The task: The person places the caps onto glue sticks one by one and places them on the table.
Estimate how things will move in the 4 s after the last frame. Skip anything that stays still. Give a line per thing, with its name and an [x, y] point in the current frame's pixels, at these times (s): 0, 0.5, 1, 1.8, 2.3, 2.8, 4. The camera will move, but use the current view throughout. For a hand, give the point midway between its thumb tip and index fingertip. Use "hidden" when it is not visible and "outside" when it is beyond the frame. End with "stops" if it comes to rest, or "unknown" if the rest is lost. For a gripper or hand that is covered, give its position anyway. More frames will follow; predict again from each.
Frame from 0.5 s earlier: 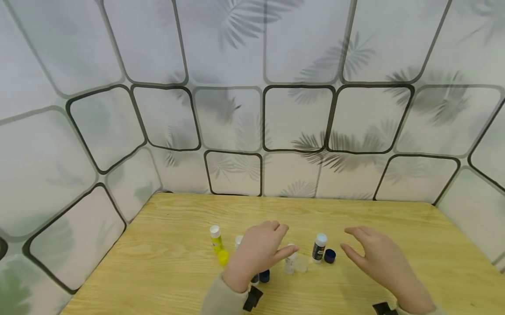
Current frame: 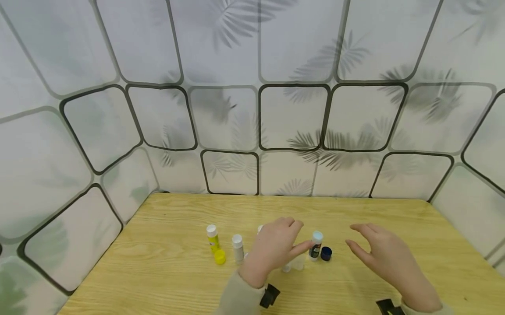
dark blue glue stick: [316, 247] [316, 247] [316, 247] hidden hidden [330, 251] [328, 240]
left hand: [307, 235] [318, 225] [324, 233] [321, 238] [324, 246] [326, 253] [325, 241]

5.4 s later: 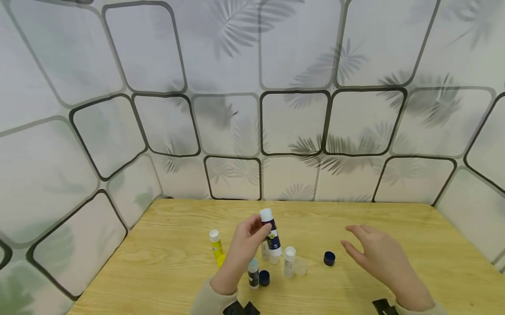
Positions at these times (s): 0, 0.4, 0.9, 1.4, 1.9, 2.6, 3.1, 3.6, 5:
dark blue cap: [329, 258] [329, 258] [329, 258] [329, 258] [329, 258] [329, 258] [329, 258] [331, 253] [315, 231]
left hand: [271, 220] [274, 224] [274, 227] [275, 235] [277, 238] stops
right hand: [344, 236] [334, 226] [333, 230] [326, 236] [324, 250] [326, 259] [327, 260] [328, 255] [315, 235]

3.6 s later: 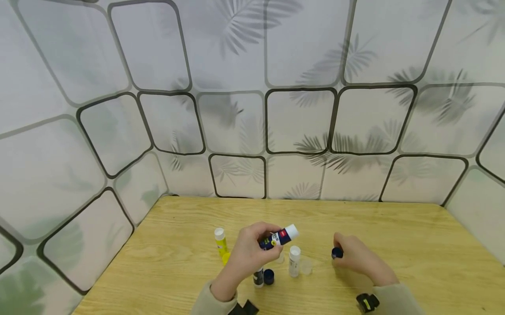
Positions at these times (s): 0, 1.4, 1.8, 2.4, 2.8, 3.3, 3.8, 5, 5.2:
dark blue glue stick: [279, 238] [279, 239] [280, 239] [284, 244] stops
dark blue cap: [337, 253] [321, 231] [317, 235] [311, 241] [311, 242] stops
left hand: [281, 240] [281, 240] [283, 240] [287, 245] [289, 247] stops
right hand: [334, 255] [320, 235] [316, 238] [308, 243] stops

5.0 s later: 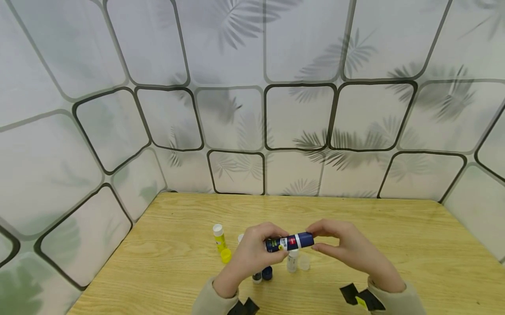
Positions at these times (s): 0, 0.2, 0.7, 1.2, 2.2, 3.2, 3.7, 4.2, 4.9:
dark blue cap: [306, 239] [306, 239] [306, 239] [306, 239] [305, 236] [298, 230] [295, 227] [295, 226] [300, 224]

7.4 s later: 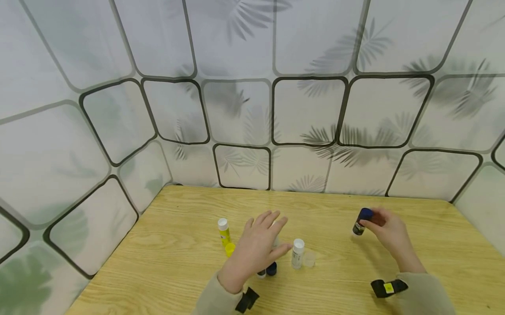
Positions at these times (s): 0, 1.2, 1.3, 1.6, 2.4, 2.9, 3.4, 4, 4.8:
dark blue glue stick: [360, 226] [358, 231] [358, 232] [358, 231] [357, 232] [358, 238] stops
right hand: [362, 215] [361, 220] [361, 220] [361, 219] [360, 219] [368, 211] [367, 208] [332, 223] [330, 229]

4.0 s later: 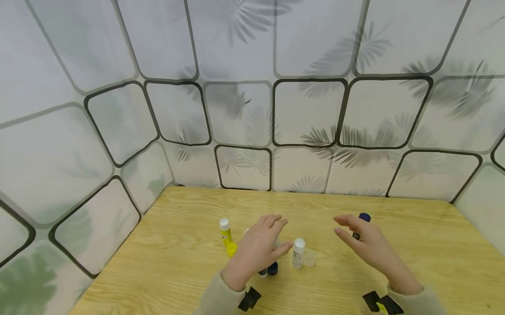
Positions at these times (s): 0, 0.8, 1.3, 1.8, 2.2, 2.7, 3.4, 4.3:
white glue stick: [298, 254] [298, 254] [298, 254] [298, 254] [301, 252] [301, 251] [301, 239] [300, 228]
left hand: [290, 231] [300, 228] [306, 238] [304, 243] [302, 250] [301, 250] [305, 239] [301, 228]
right hand: [332, 222] [330, 229] [330, 229] [329, 230] stops

